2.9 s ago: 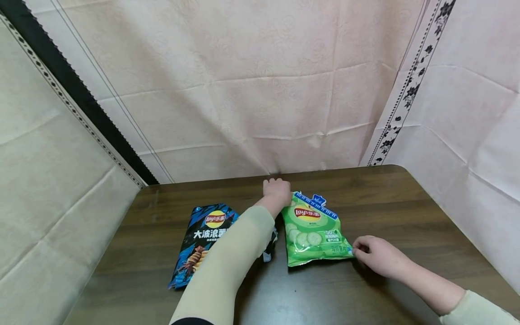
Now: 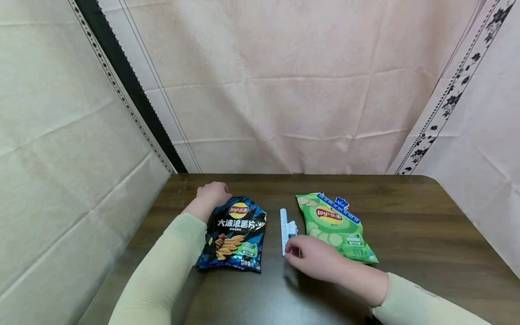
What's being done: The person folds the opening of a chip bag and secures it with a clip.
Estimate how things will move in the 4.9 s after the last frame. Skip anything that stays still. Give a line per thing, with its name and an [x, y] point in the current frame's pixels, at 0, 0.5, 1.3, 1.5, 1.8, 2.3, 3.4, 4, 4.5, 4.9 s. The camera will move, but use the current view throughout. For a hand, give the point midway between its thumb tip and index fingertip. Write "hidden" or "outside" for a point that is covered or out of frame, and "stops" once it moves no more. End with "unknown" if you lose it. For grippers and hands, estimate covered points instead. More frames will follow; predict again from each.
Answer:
dark blue Lay's chip bag: [234, 234] [234, 234] [232, 233] [232, 234] [232, 234] [232, 233] [236, 225] [237, 220] [234, 218] [233, 218]
left hand: [227, 194] [225, 195] [229, 198] [229, 198] [231, 197] [230, 194] [232, 177] [229, 173] [225, 176] [226, 179]
right hand: [282, 256] [266, 269] [258, 272] [258, 272] [259, 273] [260, 275] [259, 259] [260, 247] [259, 239] [260, 238]

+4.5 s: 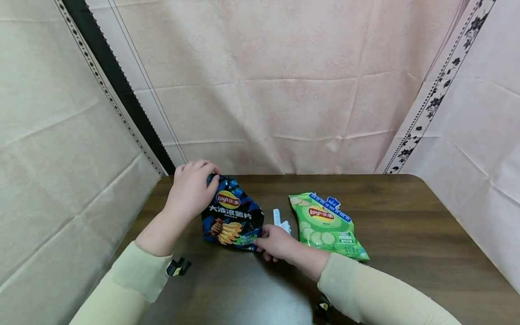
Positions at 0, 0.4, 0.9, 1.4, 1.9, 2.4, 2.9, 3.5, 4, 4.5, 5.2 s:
left hand: [218, 176] [220, 179] [221, 182] [221, 182] [221, 182] [220, 182] [219, 182] [222, 184] [225, 187] [225, 187] [229, 188]
right hand: [253, 239] [254, 238] [256, 230] [258, 215] stops

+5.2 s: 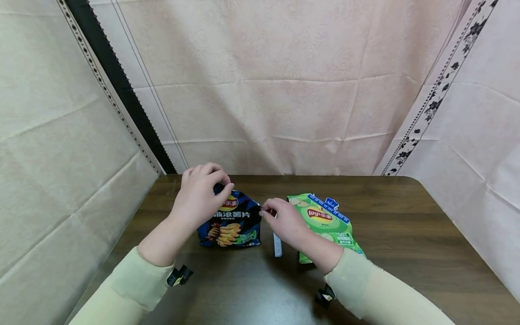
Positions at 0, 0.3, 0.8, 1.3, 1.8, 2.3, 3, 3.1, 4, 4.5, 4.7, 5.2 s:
left hand: [229, 188] [226, 187] [221, 189] [219, 189] [219, 189] [215, 186] stops
right hand: [258, 214] [258, 214] [258, 214] [257, 215] [252, 214] [253, 215] [257, 211] [260, 211] [278, 223] stops

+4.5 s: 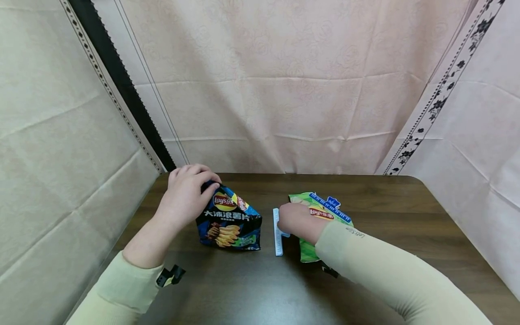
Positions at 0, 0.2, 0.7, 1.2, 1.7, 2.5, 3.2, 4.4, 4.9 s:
light blue bag clip: [279, 231] [279, 231] [278, 231] [276, 232] [276, 233] [276, 232] [277, 232] [275, 210] [275, 212]
right hand: [281, 226] [283, 227] [281, 225] [276, 225] [273, 219] [271, 225] [273, 224] [275, 204] [278, 208]

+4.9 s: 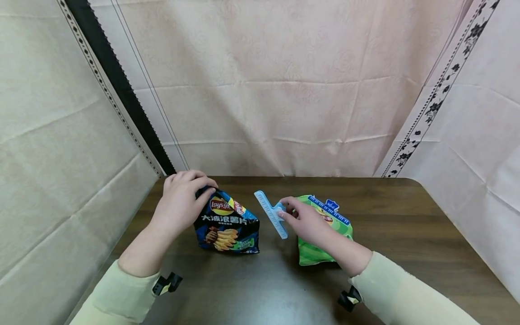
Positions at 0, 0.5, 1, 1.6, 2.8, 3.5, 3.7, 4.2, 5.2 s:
light blue bag clip: [272, 214] [271, 218] [270, 223] [263, 222] [253, 215] [249, 211] stops
right hand: [276, 210] [274, 216] [272, 220] [264, 219] [255, 213] [250, 209] stops

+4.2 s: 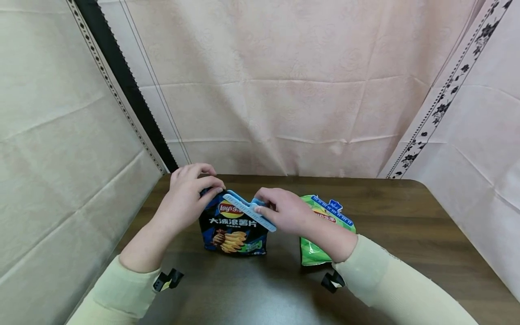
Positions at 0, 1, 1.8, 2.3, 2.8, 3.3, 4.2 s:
right hand: [252, 207] [253, 206] [250, 207] [250, 207] [250, 206] [258, 217] [262, 251]

